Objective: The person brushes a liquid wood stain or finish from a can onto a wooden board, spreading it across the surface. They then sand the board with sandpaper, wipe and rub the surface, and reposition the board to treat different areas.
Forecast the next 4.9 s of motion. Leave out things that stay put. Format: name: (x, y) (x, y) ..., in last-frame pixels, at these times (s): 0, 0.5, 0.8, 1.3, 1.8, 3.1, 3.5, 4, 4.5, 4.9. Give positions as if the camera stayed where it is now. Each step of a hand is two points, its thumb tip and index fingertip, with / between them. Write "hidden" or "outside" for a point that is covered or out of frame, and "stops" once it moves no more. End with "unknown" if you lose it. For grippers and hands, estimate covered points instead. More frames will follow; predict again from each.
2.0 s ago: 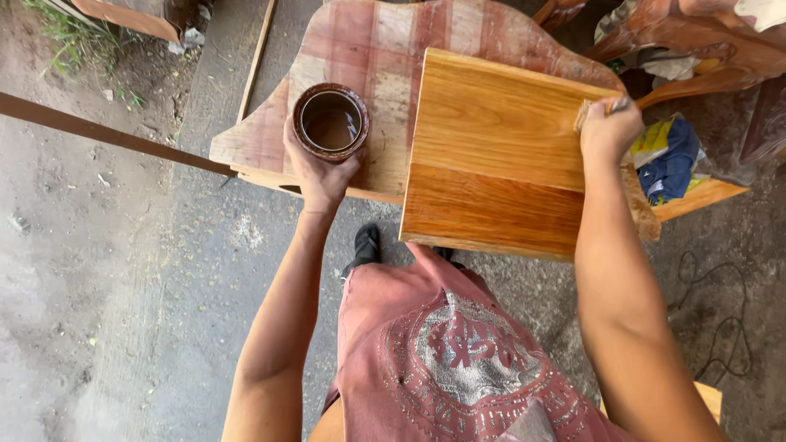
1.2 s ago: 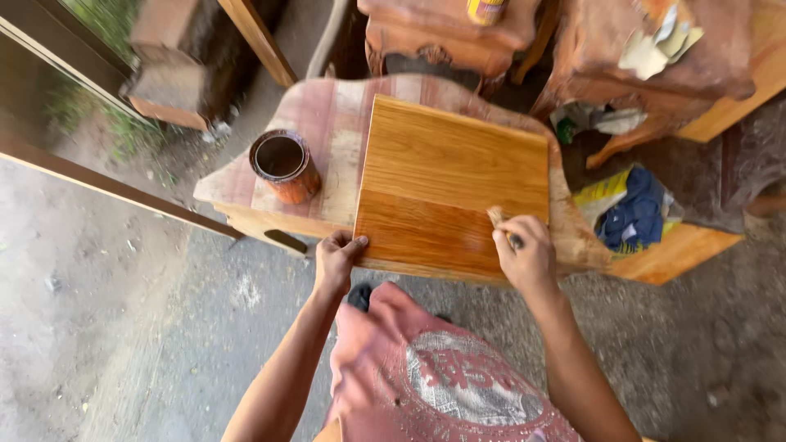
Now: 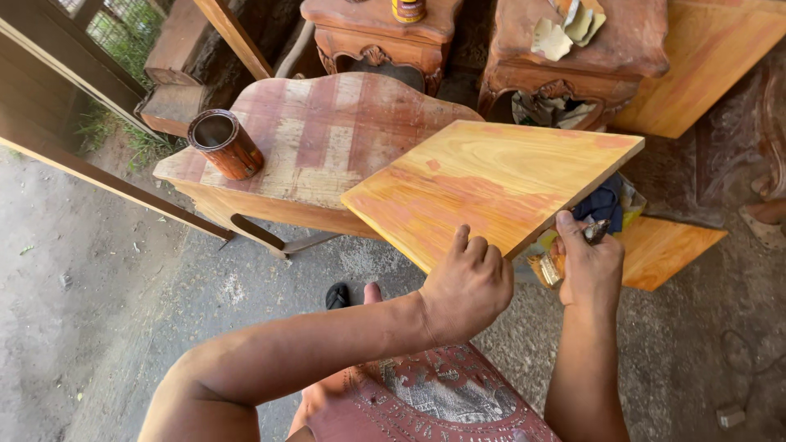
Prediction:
wooden board: (491, 187) (488, 206) (485, 212) (449, 199) (402, 198) (394, 185) stops
open orange can of wood finish: (226, 145) (226, 145) (226, 145) (226, 145) (226, 145) (240, 150) (305, 159) (491, 152) (629, 45) (635, 24)
paintbrush: (570, 250) (568, 284) (567, 289) (549, 243) (521, 186) (502, 292) (550, 300) (691, 342) (778, 304) outside
left hand: (486, 286)/(485, 265) (501, 344)/(499, 303) (420, 270)/(437, 243) (412, 265)/(418, 245) (394, 264)/(395, 255) (266, 166)/(207, 141) (334, 179)/(274, 144) (523, 187)/(476, 134) (657, 74)/(618, 26) (672, 51)/outside
right hand: (564, 212)/(562, 227) (555, 256)/(566, 262) (553, 263)/(563, 269) (530, 223)/(538, 227) (511, 192)/(523, 192) (484, 279)/(495, 274) (538, 301)/(550, 291) (701, 348)/(712, 341) outside outside

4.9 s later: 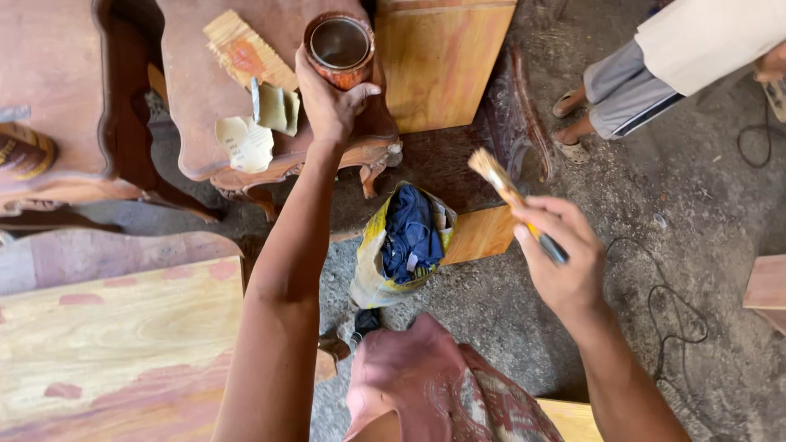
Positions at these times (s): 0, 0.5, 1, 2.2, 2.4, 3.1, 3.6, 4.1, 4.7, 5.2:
open orange can of wood finish: (340, 52) (333, 75) (333, 75) (333, 75) (333, 75) hidden hidden hidden hidden hidden
paintbrush: (516, 204) (327, 12) (332, 37) hidden hidden hidden hidden hidden hidden hidden
piece of sandpaper with pale backing: (244, 142) (244, 142) (239, 142) outside outside outside outside outside (57, 418) (55, 380)
left hand: (383, 87)/(297, 38) (377, 278)/(343, 259) (372, 405)/(334, 423) outside outside (122, 438)/outside outside outside outside outside/(18, 429)
right hand: (521, 231)/(522, 211) (353, 54)/(331, 41) (258, 147)/(253, 144) outside outside (184, 368)/(151, 332) (188, 358)/(159, 324) (116, 439)/(109, 406) (76, 419)/(74, 405) (72, 410)/(60, 383)

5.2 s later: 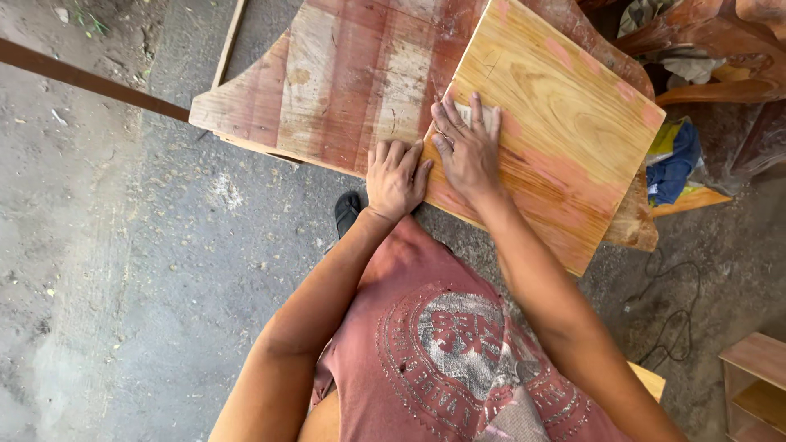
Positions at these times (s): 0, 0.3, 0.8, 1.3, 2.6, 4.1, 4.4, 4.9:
wooden board: (543, 133) (543, 133) (543, 133) (543, 133) (543, 133) (557, 148) (577, 145) (577, 145)
piece of sandpaper with pale backing: (473, 119) (487, 127) (476, 121) (469, 78) (479, 140) (553, 199) (505, 142) (491, 121)
left hand: (430, 163)/(421, 142) (431, 162)/(422, 141) (430, 162)/(422, 140) (431, 159)/(421, 139) (426, 149)/(423, 140) (436, 179)/(428, 177) (462, 186)/(445, 169) (459, 175)/(437, 153)
right hand: (449, 151)/(449, 122) (459, 153)/(457, 124) (446, 152)/(438, 127) (451, 118)/(446, 123) (473, 161)/(467, 138) (516, 200)/(515, 180) (481, 160)/(483, 141) (476, 163)/(468, 141)

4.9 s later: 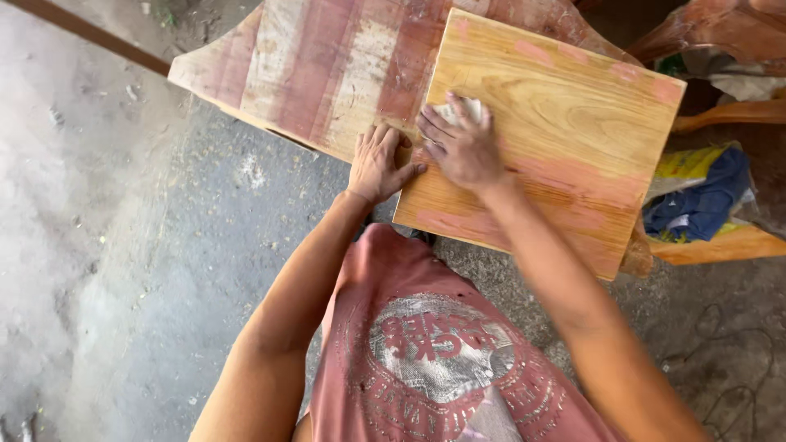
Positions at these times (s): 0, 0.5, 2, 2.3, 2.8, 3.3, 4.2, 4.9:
piece of sandpaper with pale backing: (462, 114) (493, 128) (450, 104) (442, 94) (538, 132) (596, 200) (540, 218) (533, 202)
left hand: (425, 167)/(405, 143) (420, 168)/(410, 148) (420, 167)/(412, 142) (419, 167)/(410, 143) (419, 170)/(412, 146) (400, 128)/(402, 114) (427, 120)/(442, 99) (427, 125)/(441, 99)
right hand: (442, 157)/(438, 133) (437, 153)/(433, 131) (430, 136)/(422, 120) (437, 134)/(429, 113) (485, 144)/(474, 126) (562, 189)/(570, 174) (524, 200)/(528, 193) (499, 196)/(504, 185)

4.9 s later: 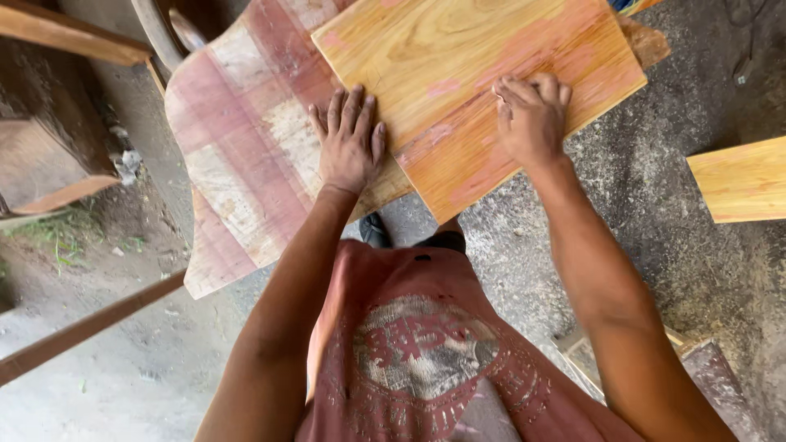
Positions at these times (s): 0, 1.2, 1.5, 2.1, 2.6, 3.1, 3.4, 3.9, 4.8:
piece of sandpaper with pale backing: (516, 91) (478, 81) (519, 46) (492, 67) (438, 106) (527, 52) (526, 55) (472, 84) outside
left hand: (380, 127)/(369, 98) (373, 122)/(359, 96) (377, 123)/(358, 95) (381, 123)/(357, 95) (384, 124)/(357, 93) (381, 124)/(358, 96) (379, 123)/(358, 95) (373, 119)/(356, 94) (388, 111)/(331, 81)
right hand: (485, 115)/(480, 104) (448, 91)/(452, 77) (504, 64)/(500, 47) (461, 68)/(457, 66) (435, 113)/(436, 103) (467, 73)/(470, 61) (494, 68)/(484, 57) (445, 105)/(443, 95) outside

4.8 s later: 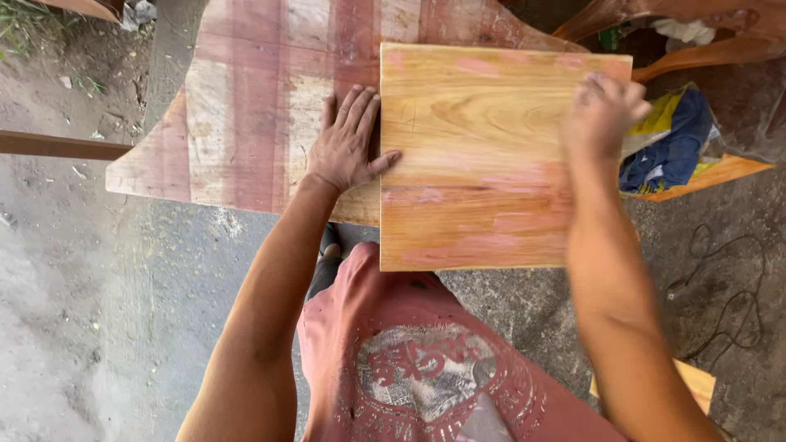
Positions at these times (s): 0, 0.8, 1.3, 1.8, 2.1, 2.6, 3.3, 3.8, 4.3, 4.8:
piece of sandpaper with pale backing: (599, 88) (510, 76) (471, 83) (397, 72) (423, 82) (419, 64) (411, 56) (481, 64) (400, 60) (405, 67)
right hand: (563, 86)/(558, 67) (473, 83)/(463, 74) (437, 91)/(433, 78) (401, 93)/(395, 80) (413, 93)/(415, 81) (405, 81)/(403, 70) (409, 75)/(408, 60) (430, 69)/(430, 59) (406, 80)/(403, 66) (422, 85)/(415, 74)

